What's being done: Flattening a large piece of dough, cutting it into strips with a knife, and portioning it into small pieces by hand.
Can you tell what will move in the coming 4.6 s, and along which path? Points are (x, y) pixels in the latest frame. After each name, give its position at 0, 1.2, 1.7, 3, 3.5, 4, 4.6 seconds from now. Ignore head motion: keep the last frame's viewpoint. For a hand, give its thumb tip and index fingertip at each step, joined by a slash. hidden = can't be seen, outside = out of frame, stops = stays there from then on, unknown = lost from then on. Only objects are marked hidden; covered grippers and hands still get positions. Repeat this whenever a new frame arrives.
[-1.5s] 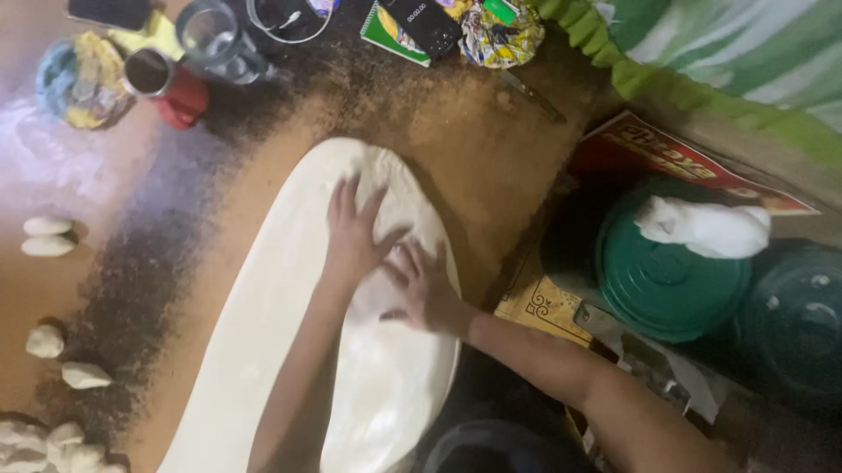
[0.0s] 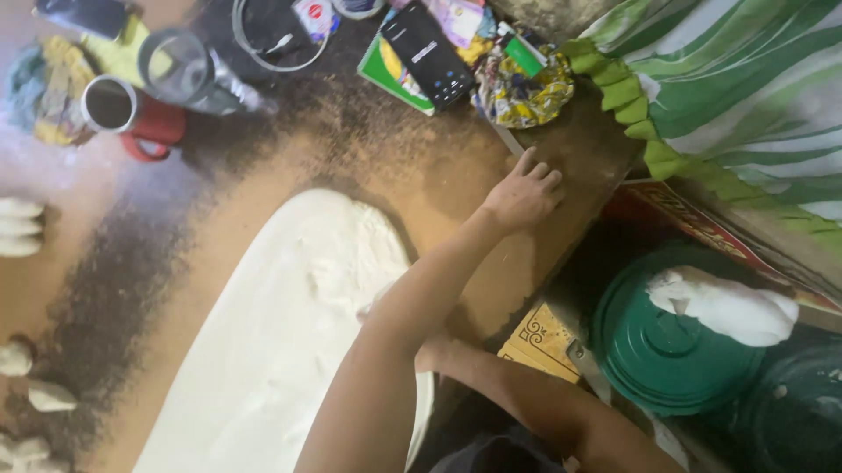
large dough sheet: (289, 348) (289, 348) (289, 348) outside outside (271, 448) outside
long knife: (516, 148) (147, 423) stops
left hand: (554, 200)/(558, 192) (126, 451)/(117, 447) outside outside outside outside (98, 448)/outside
right hand: (404, 346)/(404, 313) (278, 438)/(295, 384) outside/(203, 425) outside outside (364, 237)/(396, 223) (276, 372)/(301, 322)

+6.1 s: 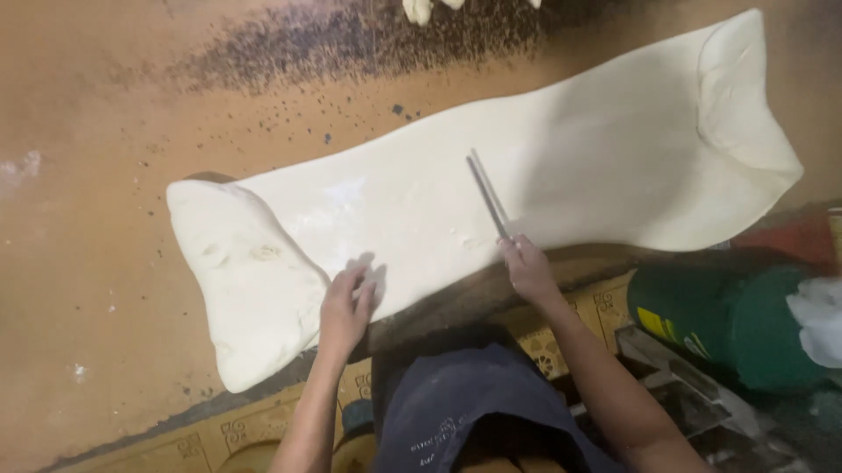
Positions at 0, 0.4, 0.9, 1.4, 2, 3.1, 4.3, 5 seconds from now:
long knife: (492, 205) (432, 103) (522, 315) (464, 130) (510, 145) (526, 142) (608, 319) (670, 159)
dough strip: hidden hidden hidden hidden hidden hidden (561, 169) (571, 198)
left hand: (375, 284)/(367, 270) (349, 305)/(316, 285) (310, 317)/(269, 301) (312, 312)/(267, 299) (312, 312)/(265, 300) (311, 305)/(262, 297) (499, 116)/(489, 113) (607, 211)/(646, 150)
right hand: (500, 242)/(501, 254) (454, 151)/(447, 117) (564, 365)/(540, 330) (495, 180)/(484, 145) (537, 197)/(528, 155) (564, 192)/(546, 149) (635, 350)/(619, 317) (570, 225)/(561, 212)

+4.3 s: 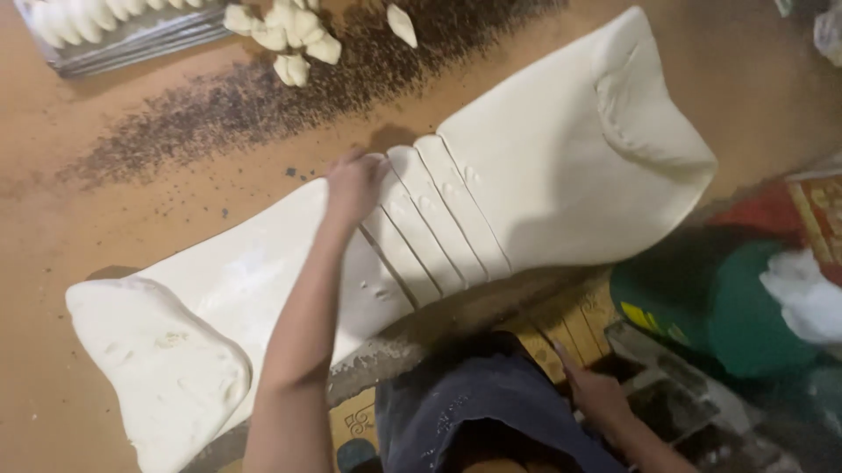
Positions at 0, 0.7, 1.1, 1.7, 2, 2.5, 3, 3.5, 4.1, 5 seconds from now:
long knife: (553, 346) (586, 175) stops
dough strip: (464, 208) (459, 246) (448, 237) (393, 203) (397, 183) (390, 212) (381, 204) (369, 213) (341, 230) (351, 217)
left hand: (390, 166)/(383, 163) (446, 280)/(461, 219) (382, 274)/(380, 242) (405, 230)/(393, 163) (410, 186)/(403, 168) (425, 232)/(411, 206) (400, 204)/(395, 191) (380, 213)/(355, 161) (350, 246)/(316, 193) (360, 261)/(322, 177)
right hand: (574, 381)/(555, 348) (477, 266)/(470, 252) (494, 244)/(496, 212) (356, 223)/(370, 200) (393, 188)/(384, 156) (408, 198)/(417, 129) (380, 215)/(372, 182) (371, 226)/(360, 202) (354, 137)/(350, 113) (348, 255)/(334, 199)

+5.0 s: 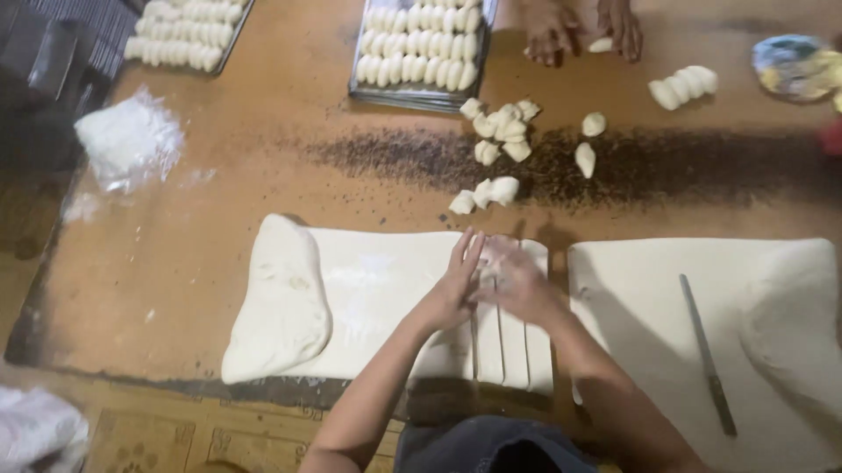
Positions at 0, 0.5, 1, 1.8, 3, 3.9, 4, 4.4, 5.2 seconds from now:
dough strip: (538, 328) (538, 328) (538, 328) (538, 328) (538, 328) (538, 328) (538, 328) (542, 313) (486, 309)
bunch of small dough pieces: (484, 194) (484, 194) (484, 194) (484, 194) (484, 194) (497, 197) (526, 170) (559, 154) (559, 154)
left hand: (469, 309)/(482, 234) (488, 297)/(485, 286) (495, 271)/(478, 207) (474, 291)/(483, 223) (500, 279)/(500, 262) (515, 221)/(499, 187) (526, 202)/(514, 150) (519, 305)/(523, 293) (542, 352)/(549, 334)
right hand: (468, 298)/(483, 253) (465, 292)/(476, 265) (480, 268)/(479, 249) (486, 270)/(497, 244) (485, 263)/(485, 244) (484, 229)/(509, 194) (525, 196)/(573, 145) (514, 251)/(531, 236) (492, 325)/(492, 317)

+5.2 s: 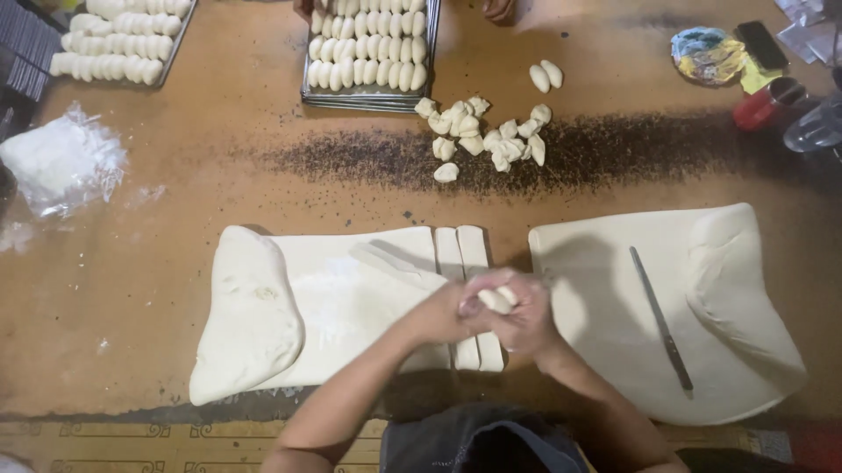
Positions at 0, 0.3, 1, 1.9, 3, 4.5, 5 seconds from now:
dough strip: (454, 292) (438, 249) (454, 273) (439, 254) (418, 241) (448, 278) (439, 255)
left hand: (511, 325)/(516, 309) (468, 256)/(461, 232) (475, 271)/(468, 272) (454, 258)/(457, 247) (425, 220)/(416, 216) (457, 281)/(447, 288) (451, 260)/(447, 253)
right hand: (461, 305)/(461, 297) (438, 241)/(438, 209) (466, 227)/(479, 228) (448, 250)/(447, 222) (415, 260)/(408, 217) (454, 235)/(472, 242) (432, 259)/(442, 228)

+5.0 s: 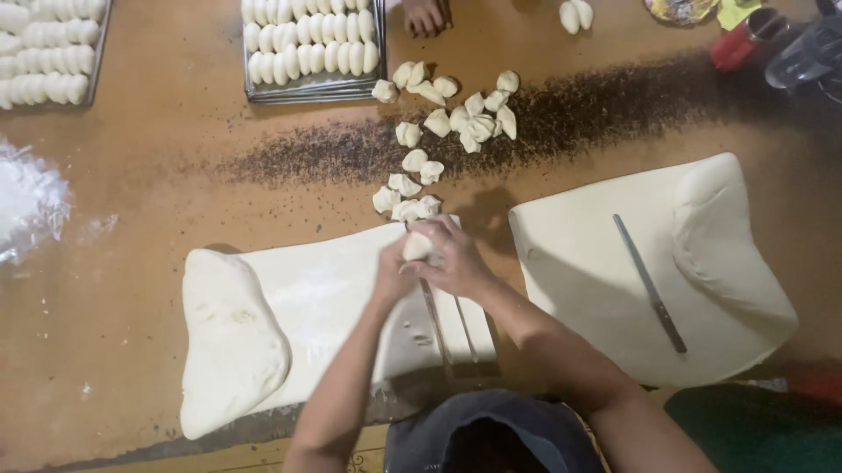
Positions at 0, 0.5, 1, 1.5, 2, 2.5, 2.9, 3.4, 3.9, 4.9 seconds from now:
dough strip: (417, 248) (418, 251) (451, 270) hidden hidden hidden hidden hidden hidden hidden
dough strip: (471, 313) (471, 313) (471, 313) (471, 313) (471, 313) (454, 284) (525, 288) (466, 270) (457, 293) (459, 281)
bunch of small dough pieces: (409, 189) (409, 189) (409, 189) (417, 136) (426, 128) stops
left hand: (428, 257)/(423, 250) (414, 271)/(411, 199) (457, 272)/(467, 255) (407, 188)/(394, 144) (406, 211)/(427, 225) (473, 328)/(437, 284) (471, 347)/(463, 321) (488, 288)/(472, 243) (502, 299)/(489, 302) (477, 311)/(473, 235)
right hand: (405, 265)/(411, 231) (410, 269)/(415, 249) (432, 234)/(447, 198) (432, 146)/(459, 86) (429, 224)/(440, 187) (458, 299)/(474, 283) (581, 283)/(597, 264) (476, 282)/(467, 256) (497, 282)/(507, 277) (476, 294)/(477, 266)

